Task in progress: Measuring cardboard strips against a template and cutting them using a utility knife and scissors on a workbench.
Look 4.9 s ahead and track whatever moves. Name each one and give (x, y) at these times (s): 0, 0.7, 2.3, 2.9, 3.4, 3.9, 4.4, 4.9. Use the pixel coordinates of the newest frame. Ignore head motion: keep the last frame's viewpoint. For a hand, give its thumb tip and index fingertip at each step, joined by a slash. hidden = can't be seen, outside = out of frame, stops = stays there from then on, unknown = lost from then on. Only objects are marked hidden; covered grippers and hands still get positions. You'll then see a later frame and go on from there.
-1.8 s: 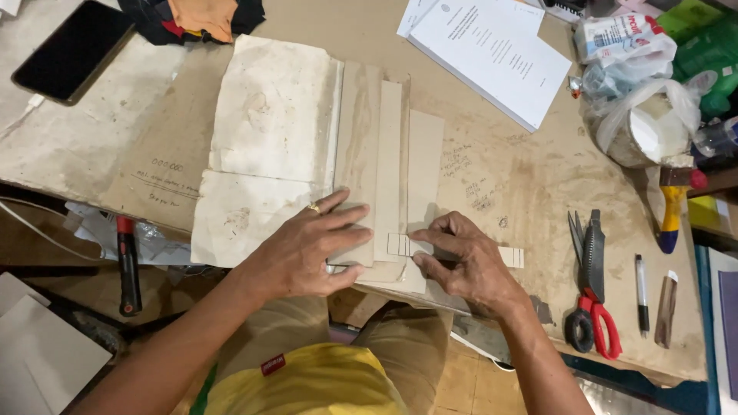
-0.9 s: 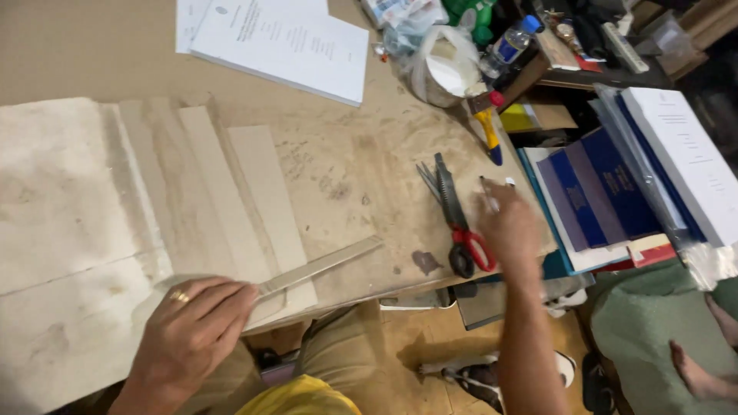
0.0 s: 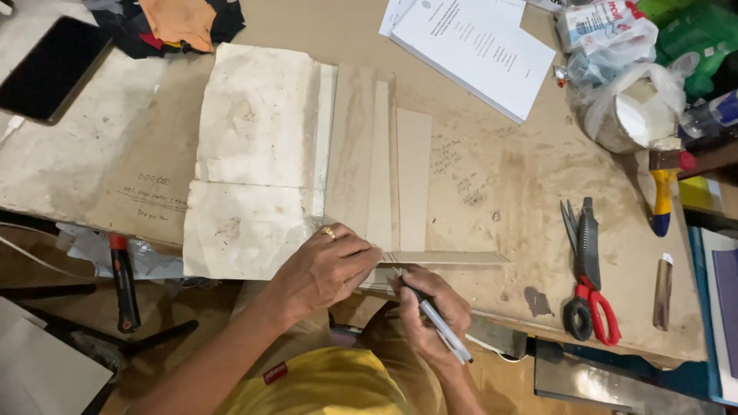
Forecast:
small cardboard gauge strip with pen marks: (444, 258) (442, 255) (439, 256) (413, 283) (488, 351) (482, 270) (449, 242) (448, 233)
black and white pen: (436, 320) (426, 315) (550, 305) (646, 283) stops
left hand: (369, 255)/(377, 257) (366, 251)/(371, 259) (372, 260)/(378, 258) (346, 279)/(358, 269) (428, 319)/(440, 301) (338, 283)/(346, 233) (347, 263)/(355, 247) (346, 256)/(359, 241)
right hand: (407, 288)/(405, 277) (396, 281)/(396, 271) (530, 281)/(503, 299) (522, 321)/(545, 288) (513, 406)/(516, 364) (486, 295)/(490, 258) (425, 251)/(416, 227) (420, 244)/(408, 225)

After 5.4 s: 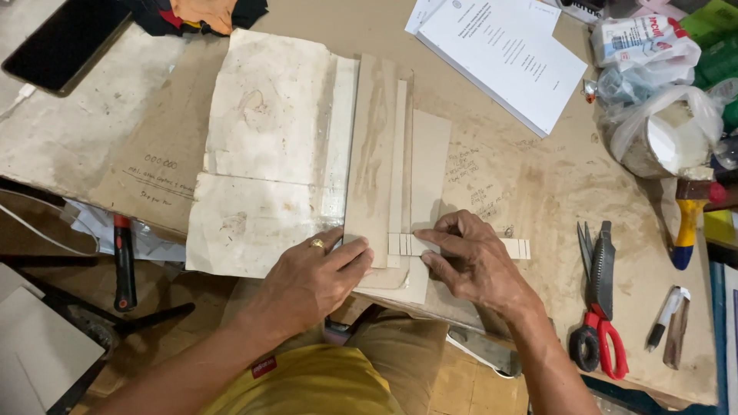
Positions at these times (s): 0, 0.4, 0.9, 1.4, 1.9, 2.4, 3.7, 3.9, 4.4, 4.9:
small cardboard gauge strip with pen marks: (459, 247) (458, 248) (459, 247) (459, 247) (460, 247) (459, 247) (459, 246) (459, 246) (466, 243) (479, 113)
wide glue-stained cardboard strip: (371, 159) (368, 159) (368, 158) (367, 160) (370, 158) (368, 159) (368, 157) (369, 157) (371, 161) (369, 176)
left hand: (359, 270)/(367, 257) (364, 268)/(369, 256) (366, 269)/(371, 256) (368, 269)/(367, 258) (363, 268)/(366, 258) (362, 272)/(366, 256) (353, 271)/(366, 261) (346, 275)/(364, 269) (374, 247)/(387, 201) (382, 255)/(398, 149)
right hand: (427, 256)/(416, 235) (425, 257)/(416, 236) (423, 258)/(417, 236) (423, 258)/(417, 236) (423, 258)/(415, 233) (423, 258)/(416, 234) (423, 257)/(416, 233) (423, 257)/(416, 233) (433, 248)/(425, 229) (447, 116)/(441, 103)

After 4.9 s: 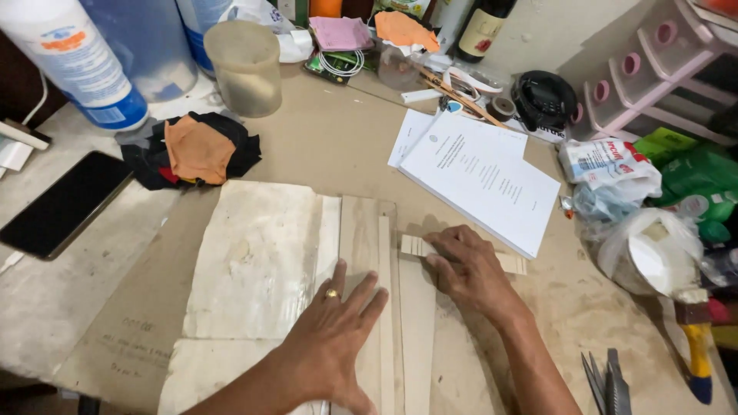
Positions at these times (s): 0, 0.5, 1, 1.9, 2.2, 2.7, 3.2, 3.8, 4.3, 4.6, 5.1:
small cardboard gauge strip with pen marks: (464, 255) (440, 228) (437, 228) (437, 229) (438, 230) (437, 230) (436, 229) (437, 229) (437, 229) (445, 230) (468, 411)
wide glue-stained cardboard strip: (359, 305) (361, 296) (360, 293) (361, 294) (361, 293) (361, 291) (360, 293) (360, 292) (359, 295) (359, 306) (359, 306)
left hand: outside/(385, 292) (393, 377)/(382, 294) (383, 338)/(383, 296) (379, 334)/(386, 298) (381, 336)/(386, 298) (375, 327)/(385, 296) (380, 336)/(384, 300) (376, 331)/(383, 299) (382, 341)/(384, 299) outside/(383, 292) outside/(382, 297)
right hand: (432, 259)/(426, 242) (408, 236)/(401, 220) (407, 238)/(400, 220) (408, 238)/(400, 220) (408, 239)/(400, 220) (407, 239)/(400, 221) (406, 238)/(399, 221) (407, 238)/(400, 221) (407, 238)/(399, 220) (419, 233)/(415, 216) outside/(418, 394)

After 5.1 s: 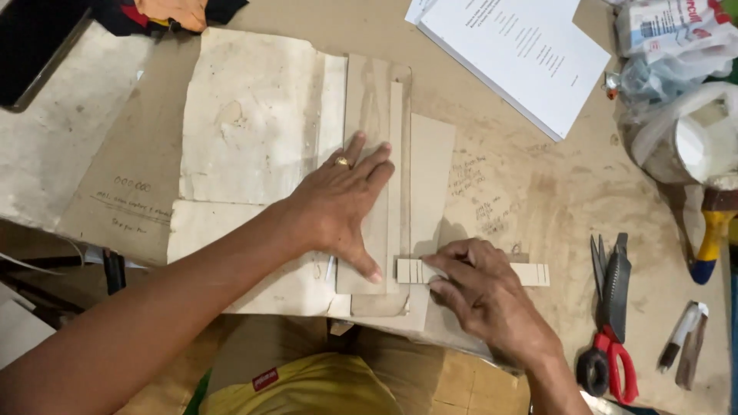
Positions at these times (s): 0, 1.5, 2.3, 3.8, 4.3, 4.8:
small cardboard gauge strip with pen marks: (473, 273) (466, 277) (466, 278) (467, 277) (467, 277) (496, 146)
left hand: (374, 285)/(390, 167) (401, 264)/(388, 171) (400, 265)/(387, 172) (399, 265)/(388, 173) (396, 290)/(390, 172) (386, 284)/(392, 150)
right hand: (435, 288)/(424, 258) (425, 289)/(413, 268) (424, 290)/(413, 269) (425, 288)/(415, 271) (423, 290)/(414, 269) (455, 147)/(450, 128)

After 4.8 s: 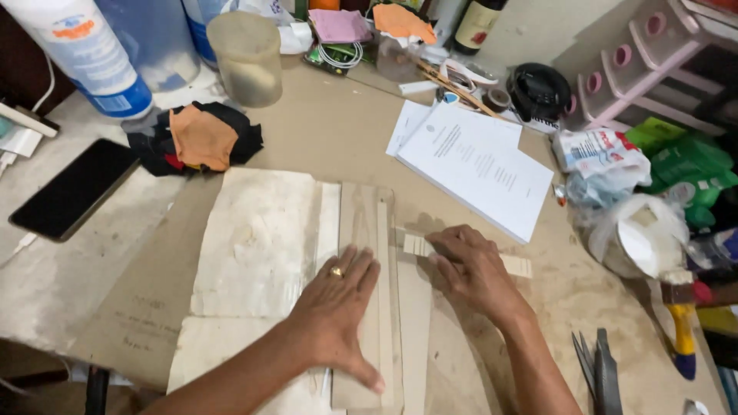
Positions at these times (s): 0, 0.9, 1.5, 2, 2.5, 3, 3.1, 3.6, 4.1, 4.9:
small cardboard gauge strip with pen marks: (467, 256) (436, 216) (435, 213) (435, 215) (435, 216) (434, 216) (434, 217) (434, 216) (434, 217) (472, 365)
left hand: (379, 394)/(379, 262) (385, 396)/(378, 269) (387, 336)/(382, 273) (392, 363)/(384, 274) (382, 342)/(382, 274) (389, 367)/(380, 274) (393, 370)/(381, 274) (378, 347)/(382, 275) (372, 374)/(382, 274) (377, 394)/(384, 268)
right hand: (432, 258)/(427, 241) (405, 223)/(397, 209) (404, 220)/(397, 207) (404, 221)/(396, 208) (406, 224)/(396, 210) (405, 224)/(396, 209) (405, 224)/(396, 210) (404, 222)/(395, 208) (405, 225)/(396, 210) (432, 383)/(422, 354)

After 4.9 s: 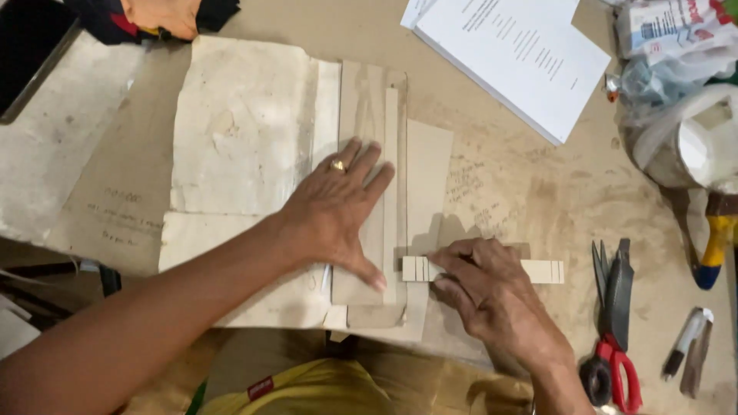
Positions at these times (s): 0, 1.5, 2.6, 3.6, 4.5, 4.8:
small cardboard gauge strip with pen marks: (483, 270) (461, 278) (460, 279) (512, 241) (521, 247) (521, 247)
black utility knife: (618, 294) (618, 294) (618, 294) (618, 294) (606, 284) (629, 281)
left hand: (378, 294)/(391, 165) (393, 271)/(385, 175) (391, 302)/(389, 175) (372, 270)/(375, 185) (383, 274)/(376, 164) (381, 275)/(374, 167)
right hand: (437, 285)/(429, 257) (417, 299)/(408, 278) (416, 299)/(409, 277) (537, 272)/(556, 241) (601, 332)/(630, 310) (641, 318)/(651, 298)

